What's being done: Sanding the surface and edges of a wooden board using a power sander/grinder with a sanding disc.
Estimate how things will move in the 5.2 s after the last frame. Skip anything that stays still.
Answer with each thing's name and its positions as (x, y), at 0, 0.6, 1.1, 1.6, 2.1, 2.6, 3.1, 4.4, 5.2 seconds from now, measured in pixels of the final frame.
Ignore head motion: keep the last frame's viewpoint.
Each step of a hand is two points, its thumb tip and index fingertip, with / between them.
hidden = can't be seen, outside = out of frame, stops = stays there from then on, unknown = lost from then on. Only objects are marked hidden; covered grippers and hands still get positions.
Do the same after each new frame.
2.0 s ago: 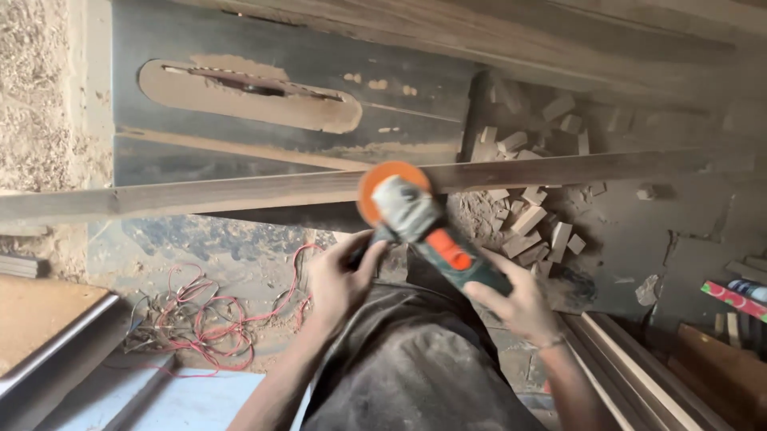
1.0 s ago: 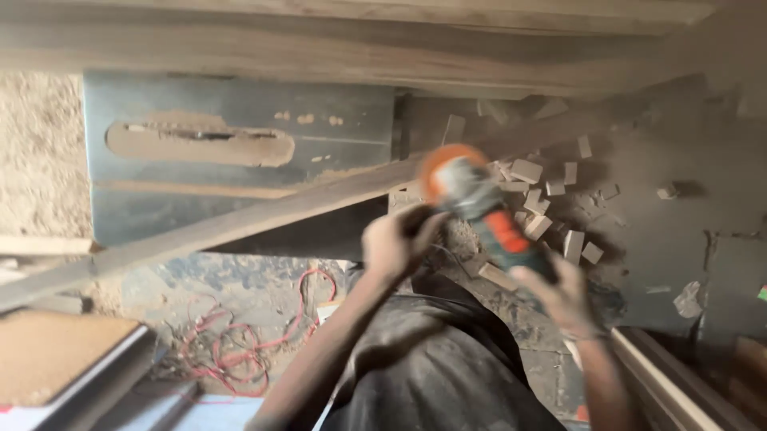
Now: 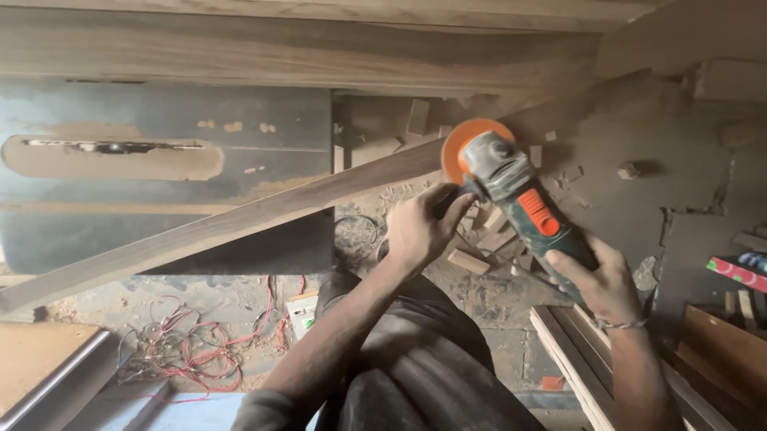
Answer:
angle grinder with orange sanding disc: (518, 194) (443, 218) (381, 240) (558, 199) (493, 213) (413, 226) (614, 190) (580, 194) (712, 158)
left hand: (469, 198)/(459, 187) (403, 236)/(394, 226) (332, 262)/(322, 252) (510, 211)/(498, 198) (453, 230)/(443, 220) (361, 248)/(351, 241) (577, 194)/(556, 186) (546, 207)/(531, 196) (669, 162)/(659, 146)
right hand: (552, 261)/(551, 235) (484, 274)/(489, 256) (428, 295)/(432, 257) (596, 271)/(591, 254) (535, 268)/(532, 250) (465, 284)/(461, 245) (644, 261)/(637, 242) (634, 248)/(619, 224) (724, 222)/(719, 204)

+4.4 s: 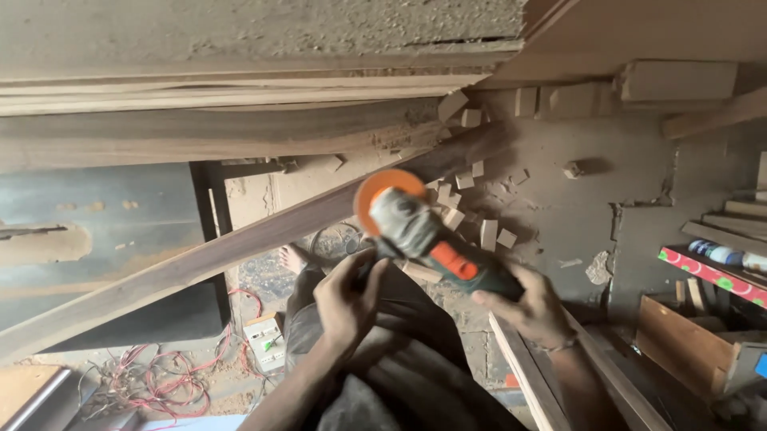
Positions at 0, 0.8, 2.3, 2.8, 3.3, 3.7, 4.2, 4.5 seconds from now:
angle grinder with orange sanding disc: (431, 243) (583, 196) (185, 373) outside outside (73, 322) outside outside
left hand: (386, 262)/(375, 248) (525, 208)/(521, 187) (185, 391)/(186, 385) outside outside outside outside outside
right hand: (482, 301)/(481, 269) (599, 261)/(602, 237) unknown

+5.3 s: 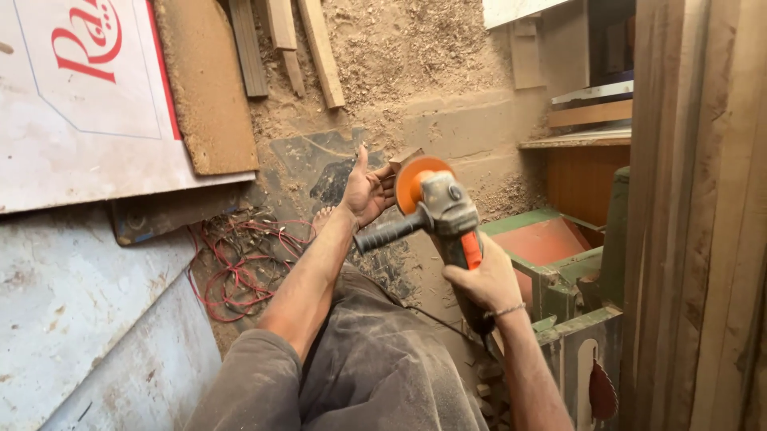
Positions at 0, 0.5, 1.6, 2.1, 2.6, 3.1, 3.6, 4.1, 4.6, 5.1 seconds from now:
angle grinder with orange sanding disc: (453, 225) (450, 233) (525, 314) (535, 351) (482, 228) (524, 293) (571, 375) outside (561, 409) (497, 255)
long wooden board: (494, 335) (495, 335) (549, 347) (554, 355) (549, 348) (560, 361) (570, 379) (546, 357) (532, 344) (534, 339)
left hand: (358, 146)/(409, 166) (357, 145)/(409, 162) (422, 170)/(420, 170) (418, 166)/(410, 166) (374, 156)/(421, 170) (411, 165)/(420, 171) (439, 184)/(415, 178) (424, 182)/(396, 173) (403, 162)/(407, 161) (404, 151)/(431, 168)
right hand: (448, 265)/(464, 246) (443, 274)/(459, 251) (516, 355)/(530, 330) (516, 381)/(533, 364) (479, 272)/(492, 255) (521, 330)/(534, 303) (562, 412)/(576, 393) outside (538, 424)/(542, 422) (490, 299)/(506, 265)

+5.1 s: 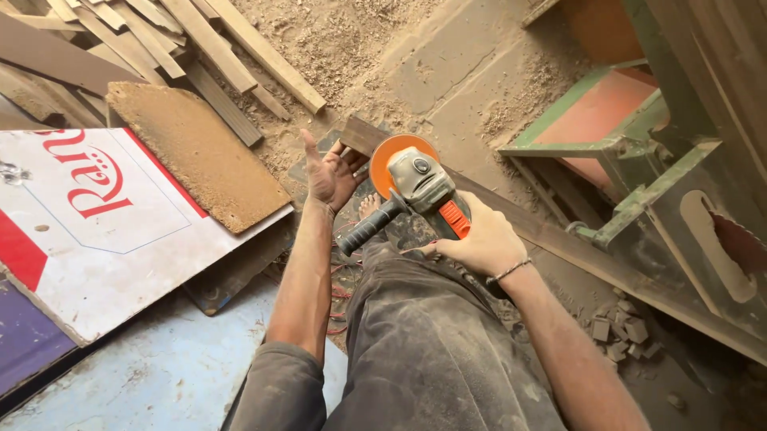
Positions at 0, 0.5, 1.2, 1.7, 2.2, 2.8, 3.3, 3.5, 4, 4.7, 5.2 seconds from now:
angle grinder with orange sanding disc: (434, 196) (541, 263) (677, 348) (729, 397) (696, 390) (581, 231) (501, 149) (511, 162) (506, 141) (553, 177) (607, 240)
long wooden board: (563, 245) (588, 259) (618, 276) (617, 255) (649, 242) (629, 242) (602, 262) (602, 267) (601, 246) (652, 232) (646, 248)
left hand: (300, 139)/(358, 133) (356, 141)/(351, 133) (344, 159)/(335, 148) (361, 104)/(355, 97) (464, 64)/(426, 72) (384, 94)/(395, 87) (370, 101)/(434, 94) (365, 105)/(431, 97) (362, 109)/(420, 99) (394, 98)/(421, 94) (432, 103)/(417, 97)
right hand: (438, 246)/(455, 200) (536, 307)/(557, 268) (655, 376)/(672, 363) (691, 399)/(691, 398) (672, 398)/(672, 387) (576, 276)/(590, 239) (508, 200)/(515, 163) (513, 202)/(520, 168) (510, 183)/(516, 158) (560, 221)/(573, 201) (601, 282)/(613, 263)

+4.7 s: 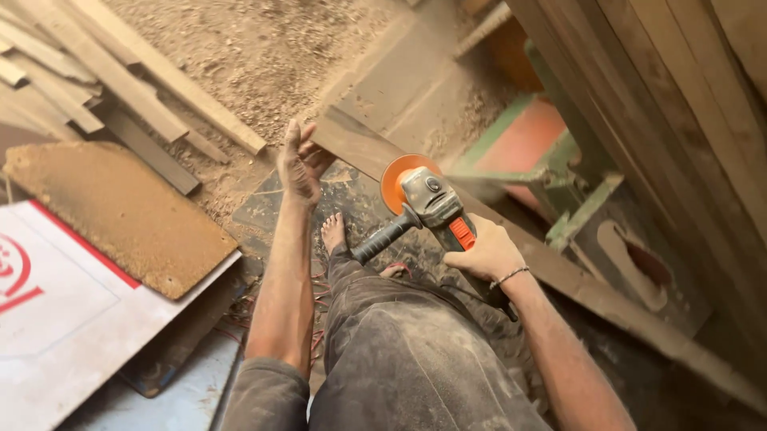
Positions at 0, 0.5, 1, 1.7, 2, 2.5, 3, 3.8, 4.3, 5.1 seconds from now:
angle grinder with orange sanding disc: (441, 212) (496, 271) (530, 308) (386, 188) (436, 216) (534, 273) (504, 252) (482, 242) (512, 306) (462, 212)
long wooden board: (539, 260) (536, 275) (538, 271) (531, 262) (531, 262) (531, 262) (531, 262) (540, 276) (544, 284) (522, 269)
left hand: (282, 129)/(317, 125) (324, 136)/(311, 128) (314, 143)/(296, 133) (348, 205)/(335, 199) (402, 223)/(387, 214) (512, 266)/(494, 256) (465, 221)/(451, 218) (375, 77)/(375, 77) (344, 81)/(346, 83) (331, 61)/(350, 81)
right hand: (447, 256)/(461, 235) (491, 313)/(503, 293) (511, 344)/(524, 341) (399, 242)/(408, 203) (441, 263)/(451, 228) (519, 314)/(522, 300) (496, 300)/(516, 277) (475, 284)/(496, 262) (489, 344)/(509, 334) (452, 261)/(472, 244)

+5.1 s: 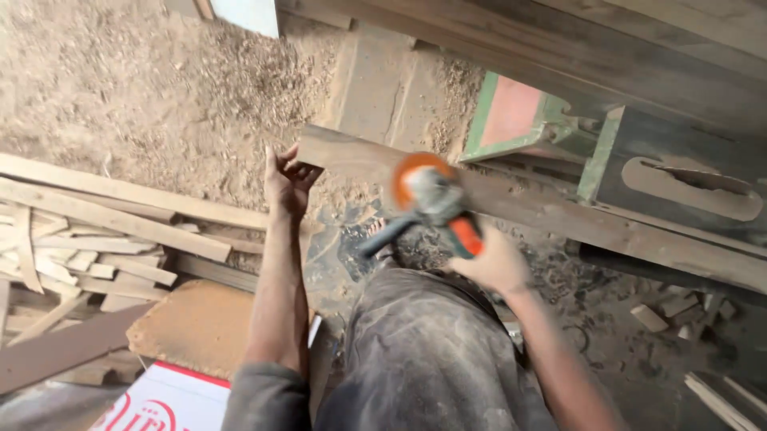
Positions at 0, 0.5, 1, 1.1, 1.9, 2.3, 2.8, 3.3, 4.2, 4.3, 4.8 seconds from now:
angle grinder with orange sanding disc: (443, 208) (481, 210) (605, 242) (632, 251) outside (765, 276) (643, 242) (732, 279) (711, 250) (681, 238) (753, 261)
long wooden board: (563, 217) (587, 218) (616, 215) (635, 220) (584, 198) (585, 190) (552, 187) (560, 197) (569, 184) (565, 183) (517, 185)
left hand: (266, 148)/(297, 147) (289, 142)/(301, 148) (317, 142)/(289, 143) (318, 140)/(289, 145) (325, 115)/(318, 115) (344, 114)/(336, 115) (326, 119)/(325, 115) (309, 124)/(309, 122) (421, 141)/(402, 143) (430, 143)/(410, 147) (398, 137)/(377, 133)
right hand: (454, 262)/(473, 231) (489, 259)/(504, 219) (601, 294)/(622, 273) (624, 302)/(643, 282) (749, 322)/outside (731, 312)/(747, 304) (644, 291)/(656, 270) (713, 320)/(729, 311) (710, 299)/(721, 288) (693, 289)/(705, 271) (744, 310)/(754, 293)

